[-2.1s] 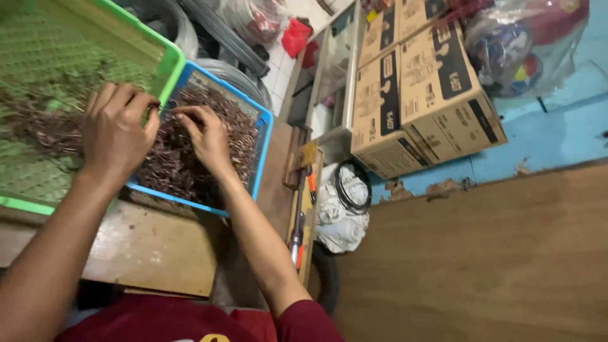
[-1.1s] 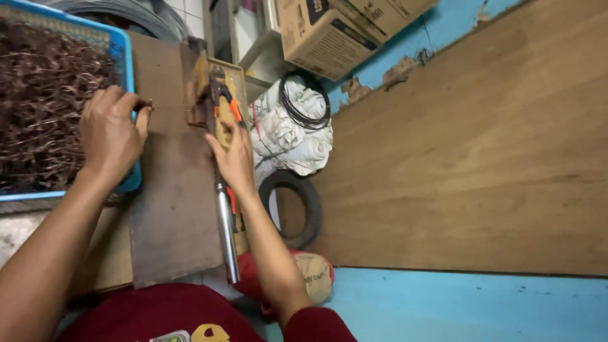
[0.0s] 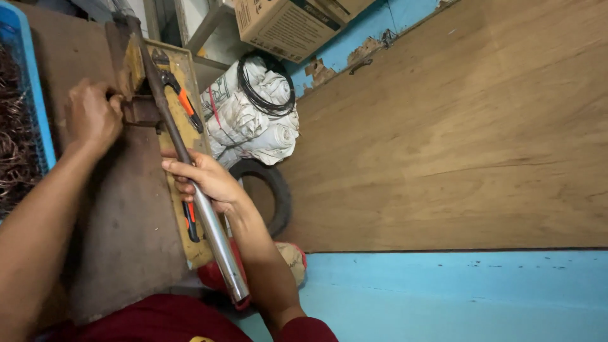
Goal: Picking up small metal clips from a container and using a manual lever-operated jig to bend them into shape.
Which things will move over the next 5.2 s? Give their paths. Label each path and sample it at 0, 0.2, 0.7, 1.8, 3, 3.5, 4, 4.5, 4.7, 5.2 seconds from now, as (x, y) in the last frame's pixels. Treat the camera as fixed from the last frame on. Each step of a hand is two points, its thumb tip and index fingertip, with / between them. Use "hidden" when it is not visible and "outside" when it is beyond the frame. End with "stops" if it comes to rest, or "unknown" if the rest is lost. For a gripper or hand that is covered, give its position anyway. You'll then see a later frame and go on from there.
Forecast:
long steel lever handle of the bending jig: (185, 161) (184, 159) (168, 170) (173, 180) (168, 167) (163, 174) (170, 174) (176, 170) stops
small copper wire clip: (125, 97) (127, 92) (131, 87) (133, 80) (133, 80) (129, 89) (127, 96) (132, 115) (145, 127) (97, 118)
left hand: (115, 97)/(118, 97) (118, 90)/(119, 87) (116, 84)/(120, 80) (186, 148)/(178, 146) (177, 137)/(166, 140) (124, 88)/(117, 88) (116, 91)/(119, 90) (120, 108)/(120, 106) (135, 126)/(132, 124) (95, 122)/(91, 117)
right hand: (165, 166)/(159, 153) (164, 169)/(158, 156) (151, 180)/(151, 175) (159, 190)/(165, 187) (162, 188)/(166, 188) (157, 194)/(161, 196) (147, 188)/(163, 199) (154, 182)/(171, 185) (159, 178)/(170, 186) (159, 190)/(169, 192)

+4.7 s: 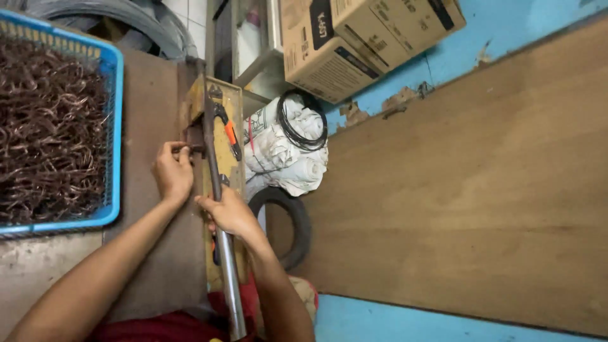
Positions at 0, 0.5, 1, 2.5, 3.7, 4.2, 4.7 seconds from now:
long steel lever handle of the bending jig: (217, 192) (212, 194) (210, 190) (210, 190) (210, 190) (217, 191) (231, 191)
small copper wire clip: (193, 150) (160, 141) (106, 148) hidden hidden hidden hidden
small copper wire clip: hidden hidden hidden hidden outside (144, 145) (177, 144)
left hand: (185, 148)/(183, 147) (157, 144)/(155, 140) (90, 149)/(89, 146) outside outside (137, 144)/(133, 143) (171, 146)/(162, 146)
right hand: (199, 198)/(207, 206) (196, 208)/(203, 211) (119, 154)/(115, 136) outside outside (214, 191)/(237, 174) (212, 196)/(208, 186)

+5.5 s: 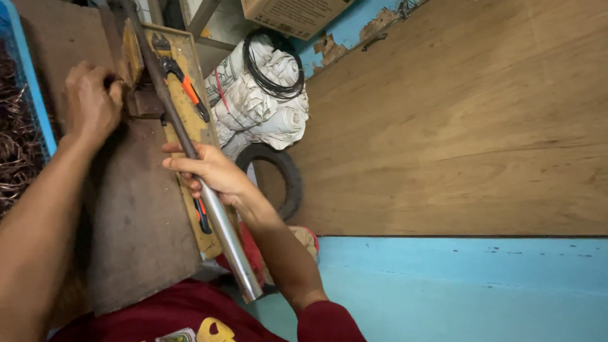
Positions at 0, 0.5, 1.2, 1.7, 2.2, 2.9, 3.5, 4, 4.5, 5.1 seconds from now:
long steel lever handle of the bending jig: (189, 150) (178, 161) (180, 161) (174, 159) (176, 159) (180, 157) (181, 158) (175, 169) (181, 160) (185, 164)
small copper wire clip: (125, 84) (127, 76) (132, 79) (132, 79) (132, 79) (132, 79) (132, 79) (132, 79) (127, 82) (131, 117)
left hand: (117, 83)/(115, 80) (117, 76)/(115, 76) (196, 118)/(184, 122) (184, 125)/(180, 125) (189, 131)/(183, 133) (187, 136)/(182, 136) (192, 138)/(185, 137) (124, 95)/(110, 83) (115, 78)/(118, 78) (123, 119)/(124, 114)
right hand: (167, 164)/(162, 152) (160, 182)/(160, 173) (169, 174)/(168, 178) (172, 178)/(173, 183) (176, 182)/(175, 184) (173, 181)/(178, 186) (174, 179)/(178, 153) (163, 176)/(178, 181) (162, 172)/(164, 170) (167, 175)/(171, 175)

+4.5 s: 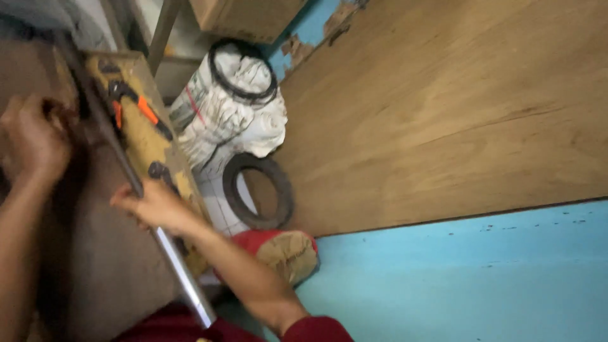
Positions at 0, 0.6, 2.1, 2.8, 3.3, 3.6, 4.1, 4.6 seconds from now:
long steel lever handle of the bending jig: (137, 184) (139, 188) (111, 189) stops
small copper wire clip: (68, 112) (72, 148) outside hidden hidden hidden hidden hidden
left hand: (55, 110)/(60, 109) (65, 151)/(65, 146) outside outside outside outside outside outside
right hand: (113, 200)/(117, 198) (118, 203)/(124, 202) outside outside outside outside outside outside

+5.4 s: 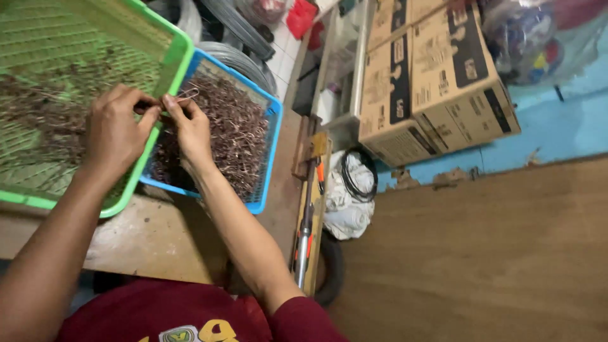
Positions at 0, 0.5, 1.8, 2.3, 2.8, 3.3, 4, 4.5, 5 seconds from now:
long steel lever handle of the bending jig: (308, 209) (308, 209) (333, 211) (329, 215) (314, 215) (311, 215) (294, 212) (297, 209) (297, 214)
small copper wire clip: (179, 98) (276, 137) (301, 161) (297, 158) stops
left hand: (157, 107)/(152, 105) (261, 138)/(257, 136) (292, 158)/(284, 157) (292, 154)/(285, 154) (293, 151)/(285, 150) (314, 183)/(308, 191) (299, 201)/(296, 200) (301, 200)/(297, 200) (309, 203)/(304, 206)
right hand: (167, 98)/(168, 104) (265, 136)/(264, 138) (324, 209)/(319, 208) (320, 215)/(315, 210) (305, 222)/(300, 217) (301, 221)/(299, 223) (289, 228)/(290, 230) (292, 227)/(291, 224) (284, 244)/(287, 240)

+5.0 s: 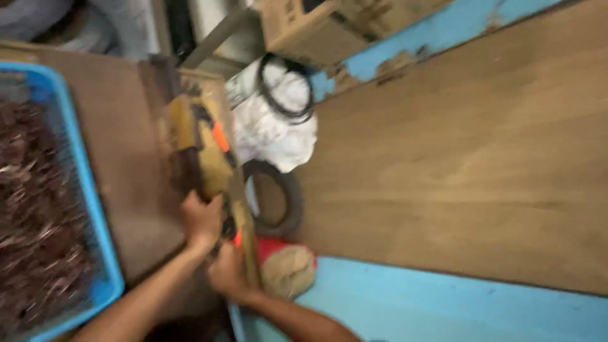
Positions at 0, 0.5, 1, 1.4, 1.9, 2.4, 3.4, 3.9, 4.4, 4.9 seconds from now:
long steel lever handle of the bending jig: (207, 219) (204, 220) (206, 231) (213, 249) (237, 251) (241, 256) (204, 254) stops
small copper wire clip: (170, 140) (170, 140) (170, 140) (166, 138) (163, 143) (183, 167) (125, 223) (7, 249) hidden hidden
left hand: (219, 197)/(213, 200) (212, 193)/(205, 196) (163, 166)/(121, 157) (160, 132)/(158, 133) (153, 137)/(154, 138) (167, 158)/(167, 159) (110, 232)/(102, 224) outside outside outside
right hand: (206, 256)/(210, 246) (200, 242)/(202, 241) (194, 253)/(192, 248) (192, 270)/(196, 263) (209, 265)/(210, 250) (213, 259)/(214, 260) (166, 245)/(185, 204) (49, 219)/(43, 214) outside outside

